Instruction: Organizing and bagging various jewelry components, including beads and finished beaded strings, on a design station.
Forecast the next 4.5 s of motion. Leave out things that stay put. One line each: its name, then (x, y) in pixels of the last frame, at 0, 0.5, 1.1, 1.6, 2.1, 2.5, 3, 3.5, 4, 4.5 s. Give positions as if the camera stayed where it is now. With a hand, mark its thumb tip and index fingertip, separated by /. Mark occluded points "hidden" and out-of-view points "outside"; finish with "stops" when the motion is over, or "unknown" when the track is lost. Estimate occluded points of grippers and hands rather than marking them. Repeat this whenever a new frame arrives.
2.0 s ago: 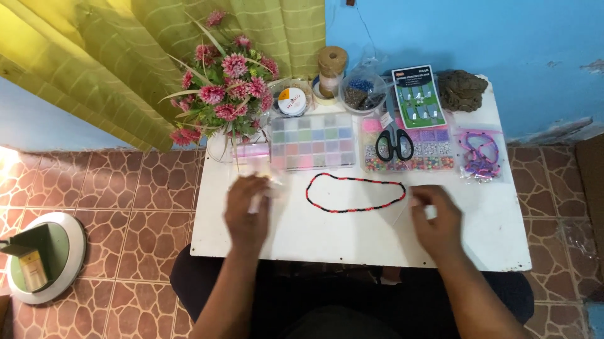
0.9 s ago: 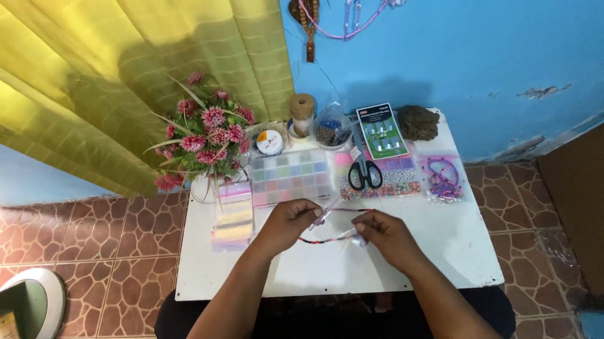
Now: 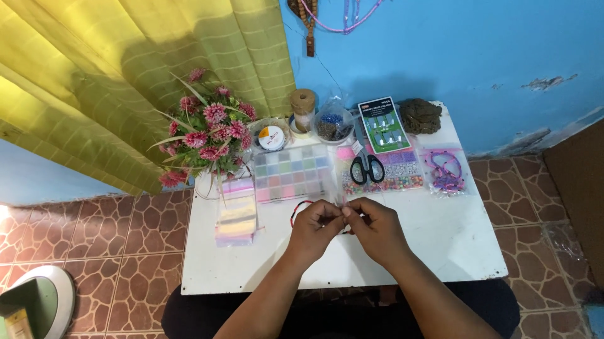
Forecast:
small clear plastic bag: (343, 211) (341, 214) (344, 214) (347, 203) (341, 200) (346, 204) (339, 211) (345, 187) stops
left hand: (349, 219)/(344, 217) (340, 217)/(341, 220) (340, 206)/(344, 217) (328, 199)/(325, 207) (329, 191)/(331, 190) (337, 184)/(336, 196) (342, 174)/(345, 187) (327, 179)/(338, 170) (338, 196)/(336, 174) (330, 186)/(331, 179)
right hand: (348, 210)/(344, 215) (346, 215)/(343, 224) (351, 209)/(348, 218) (361, 203)/(359, 200) (353, 213)/(350, 216) (357, 209)/(356, 211) (352, 214)/(347, 215) (363, 186)/(347, 177) (364, 185)/(352, 172) (364, 179)/(350, 175)

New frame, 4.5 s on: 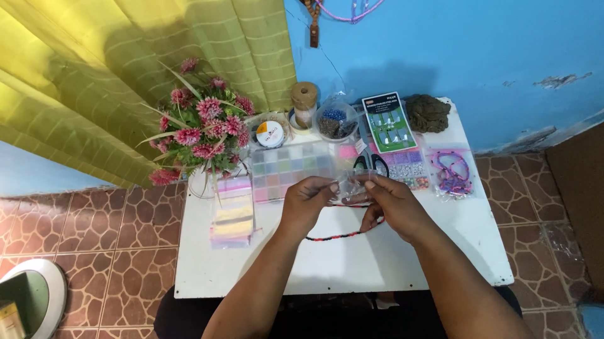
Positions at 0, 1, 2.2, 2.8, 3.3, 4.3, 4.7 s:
red and black beaded necklace: (340, 223) (340, 223) (340, 223) (340, 223) (336, 220) (343, 221) (356, 199)
small clear plastic bag: (351, 187) (348, 190) (350, 194) (327, 199) (295, 198) (325, 192) (330, 191)
left hand: (333, 189)/(333, 181) (322, 177)/(322, 184) (357, 216)/(351, 159) (347, 213)/(346, 175) (314, 212)/(302, 170) (349, 205)/(326, 157) (347, 206)/(327, 159)
right hand: (369, 183)/(354, 177) (377, 181)/(359, 185) (359, 198)/(349, 181) (349, 216)/(330, 203) (389, 223)/(381, 220) (383, 219)/(383, 216) (372, 187)/(366, 178)

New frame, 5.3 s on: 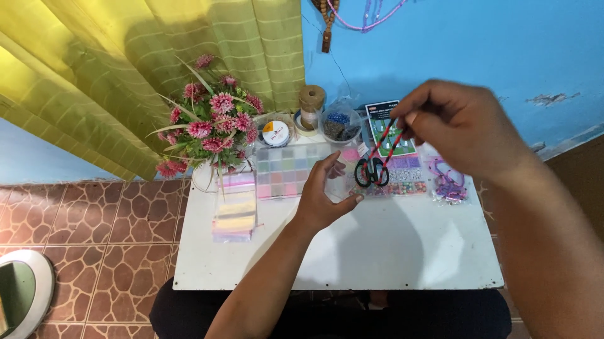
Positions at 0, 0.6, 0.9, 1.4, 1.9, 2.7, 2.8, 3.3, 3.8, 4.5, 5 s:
red and black beaded necklace: (380, 153) (365, 127) (360, 141) (359, 162) (357, 177) (360, 173) (361, 173) (364, 172) (363, 189) (363, 198) (359, 193)
small clear plastic bag: (342, 184) (347, 179) (346, 178) (350, 176) (351, 176) (355, 173) (355, 173) (356, 173) (356, 187) stops
left hand: (359, 196)/(337, 151) (365, 192)/(336, 147) (365, 189)/(336, 144) (371, 189)/(342, 142) (378, 190)/(344, 141) (377, 184)/(343, 136) (380, 183)/(345, 136) (379, 185)/(347, 138) (360, 187)/(348, 161) (347, 181)/(355, 179) (342, 170)/(354, 170)
right hand: (413, 114)/(396, 117) (406, 57)/(390, 66) (397, 75)/(379, 83) (379, 122)/(361, 128) (364, 160)/(353, 162) (385, 164)/(364, 149) (382, 170)/(369, 154) (358, 186)/(353, 168) (376, 170)/(371, 169) stops

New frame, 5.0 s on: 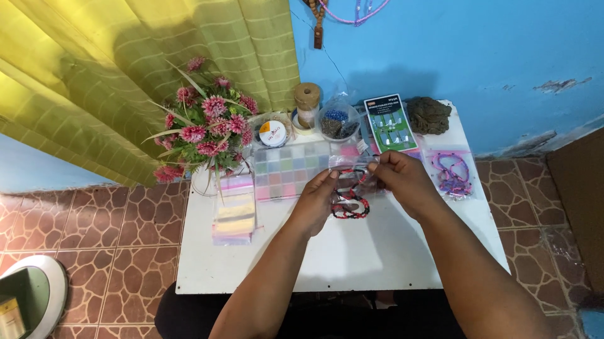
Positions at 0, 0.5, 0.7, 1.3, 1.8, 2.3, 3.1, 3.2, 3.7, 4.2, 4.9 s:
red and black beaded necklace: (350, 197) (351, 197) (351, 198) (351, 203) (349, 202) (346, 201) (343, 195) (344, 196) (346, 204) (338, 196) (339, 195)
small clear plastic bag: (351, 188) (352, 188) (351, 189) (351, 191) (348, 192) (346, 192) (344, 186) (345, 187) (347, 196) (338, 189) (338, 188)
left hand: (338, 170)/(351, 169) (338, 170)/(351, 166) (340, 171)/(353, 167) (341, 173)/(356, 173) (349, 175)/(351, 173) (347, 175)/(348, 177) (333, 164)/(338, 168) (334, 166)/(338, 169) (347, 175)/(348, 177) (321, 156)/(327, 161) (315, 154)/(334, 150)
right hand: (371, 166)/(372, 167) (371, 163)/(373, 167) (372, 163)/(372, 165) (365, 167)/(364, 172) (356, 175)/(354, 176) (357, 177)/(353, 178) (363, 169)/(359, 175) (363, 169)/(358, 178) (360, 175)/(357, 185) (349, 196)/(345, 188) (350, 195)/(343, 189)

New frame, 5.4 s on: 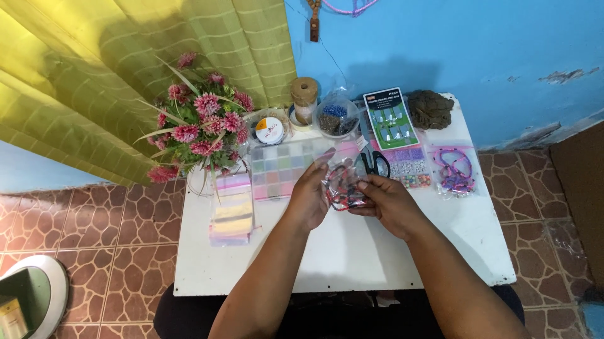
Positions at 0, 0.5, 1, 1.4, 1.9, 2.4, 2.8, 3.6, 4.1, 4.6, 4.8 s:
red and black beaded necklace: (344, 188) (386, 175) (437, 170) (454, 170) (458, 171) (447, 163) stops
small clear plastic bag: (344, 183) (381, 170) (432, 167) (449, 167) (456, 169) (447, 160) stops
left hand: (327, 164)/(335, 151) (374, 138)/(382, 133) (432, 129)/(418, 127) (437, 134)/(436, 135) (451, 147)/(456, 123) (452, 176)/(456, 152) (452, 174)/(454, 152) (391, 208)/(402, 197) (359, 206)/(366, 197) (355, 206)/(361, 200) (354, 206)/(361, 200)
right hand: (360, 184)/(353, 182) (402, 170)/(396, 166) (460, 164)/(449, 162) (478, 160)/(467, 161) (471, 168)/(483, 155) (458, 174)/(461, 154) (456, 175)/(459, 155) (445, 179)/(450, 152) (418, 106)/(430, 67) outside outside

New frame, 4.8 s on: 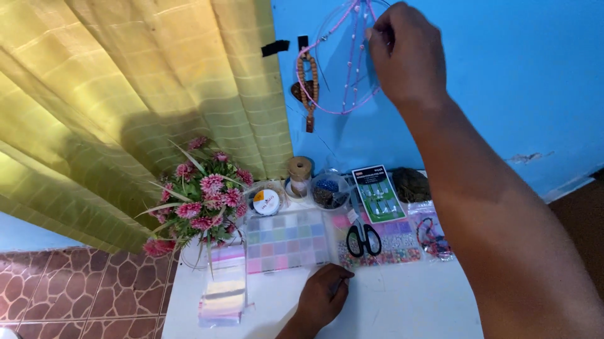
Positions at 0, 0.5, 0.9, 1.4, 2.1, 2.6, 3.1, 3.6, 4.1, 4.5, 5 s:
thin beading wire: (342, 42) (341, 40) (346, 32) (355, 73) (368, 133) (369, 176) (356, 185) (340, 185) (341, 159) (332, 154) (352, 157)
right hand: (368, 32)/(376, 34) (375, 7)/(380, 1) outside unknown

